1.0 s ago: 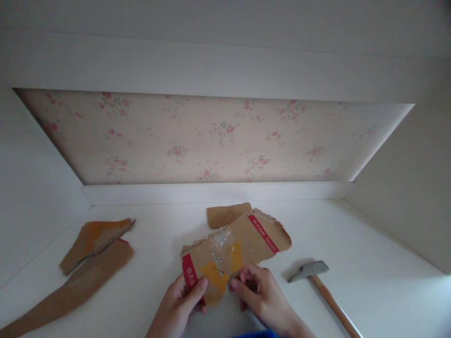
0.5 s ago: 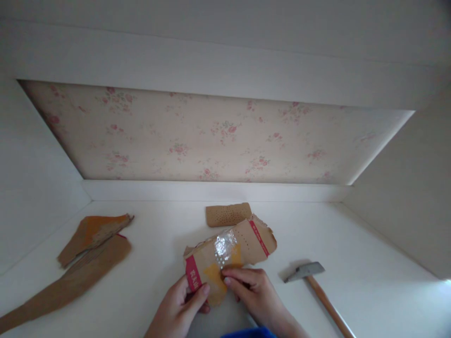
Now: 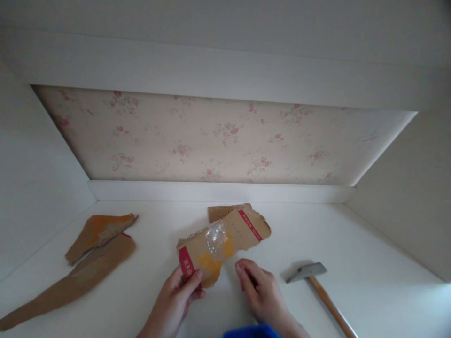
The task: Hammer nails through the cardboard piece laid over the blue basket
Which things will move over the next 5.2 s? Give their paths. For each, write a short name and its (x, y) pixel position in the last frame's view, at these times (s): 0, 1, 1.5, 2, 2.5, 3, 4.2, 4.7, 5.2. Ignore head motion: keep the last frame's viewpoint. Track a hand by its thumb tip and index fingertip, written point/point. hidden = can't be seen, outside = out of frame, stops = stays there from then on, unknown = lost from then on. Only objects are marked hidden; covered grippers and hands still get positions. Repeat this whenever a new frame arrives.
torn cardboard piece with red stripes and yellow tape: (222, 241) (246, 264) (250, 258) (253, 266) (230, 252) (241, 261) (249, 267) (251, 268) (257, 275)
left hand: (204, 271)/(204, 266) (208, 284)/(212, 262) (211, 285)/(217, 278) (215, 287)/(221, 286) (213, 279)/(216, 282) (218, 287)/(221, 290) (212, 285)/(215, 297) (210, 285)/(217, 292) (215, 290)/(219, 299)
right hand: (240, 269)/(234, 272) (234, 285)/(233, 296) unknown

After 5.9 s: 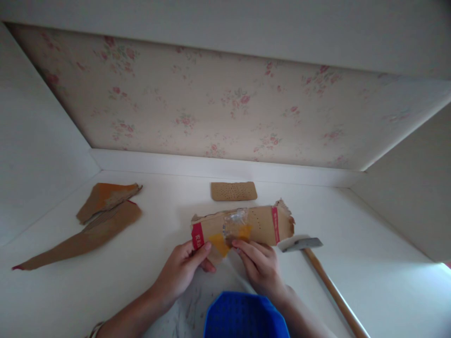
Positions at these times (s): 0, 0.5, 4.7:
torn cardboard piece with red stripes and yellow tape: (243, 227) (221, 211) (246, 230)
left hand: (214, 242)/(211, 259) (200, 232)/(199, 246) (212, 243)/(213, 251)
right hand: (238, 250)/(232, 245) (245, 246)/(234, 235) (229, 247)/(230, 256)

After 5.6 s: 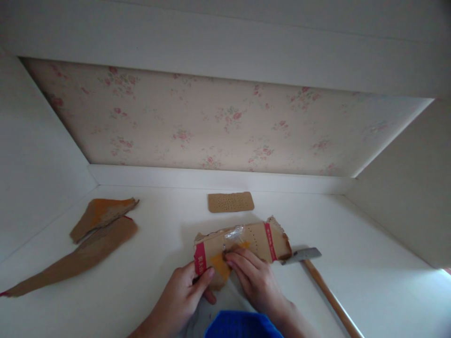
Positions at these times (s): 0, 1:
torn cardboard piece with red stripes and yellow tape: (240, 246) (220, 231)
thin metal nail: (225, 254) (234, 250)
left hand: (217, 268)/(215, 283) (199, 247)/(200, 268)
right hand: (232, 265)/(222, 260) (243, 256)/(238, 257)

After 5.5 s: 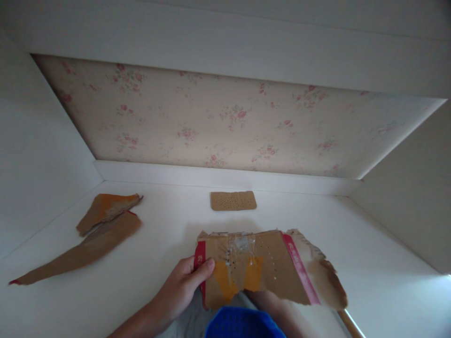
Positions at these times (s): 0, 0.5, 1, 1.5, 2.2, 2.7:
torn cardboard piece with red stripes and yellow tape: (262, 268) (261, 267) (249, 250) (236, 239) (240, 249) (242, 249)
left hand: (217, 260)/(224, 269) (217, 260)/(223, 270) (213, 256)/(211, 277) (216, 260)/(215, 286) (222, 266)/(220, 298) (222, 267)/(224, 287)

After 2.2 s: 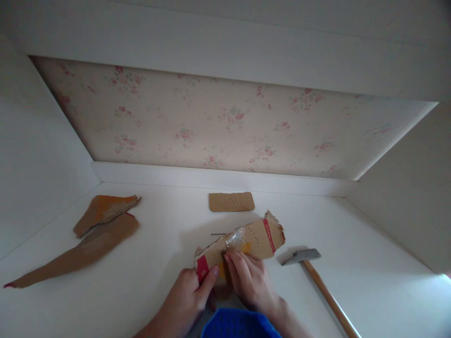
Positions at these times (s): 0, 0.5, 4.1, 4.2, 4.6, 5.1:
torn cardboard piece with red stripes and yellow tape: (238, 250) (240, 249) outside outside outside outside
left hand: (220, 266)/(218, 298) (220, 268)/(222, 288) outside outside outside outside
right hand: (228, 262)/(223, 259) (236, 270)/(228, 263) outside outside outside (249, 246)/(248, 251)

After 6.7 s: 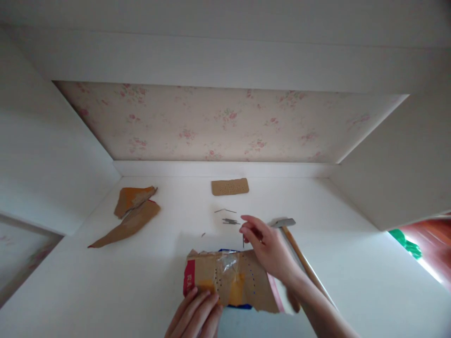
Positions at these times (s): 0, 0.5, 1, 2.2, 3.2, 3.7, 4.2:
torn cardboard piece with red stripes and yellow tape: (236, 281) (238, 277) (237, 277) (248, 281) (246, 286) (245, 283) (243, 277)
hammer with wooden handle: (305, 264) (305, 264) (305, 264) (301, 257) hidden hidden (288, 275)
thin metal nail: (244, 239) (229, 269) (227, 273) (227, 270) stops
left hand: (211, 314)/(221, 306) (218, 302)/(225, 294) (219, 302)/(226, 296) (224, 274)/(229, 281) (227, 273)/(232, 286) (228, 275)/(233, 282) (229, 272)/(235, 282)
right hand: (243, 226)/(238, 222) (238, 279)/(230, 274) (238, 288)/(228, 284) (302, 271)/(302, 256) unknown

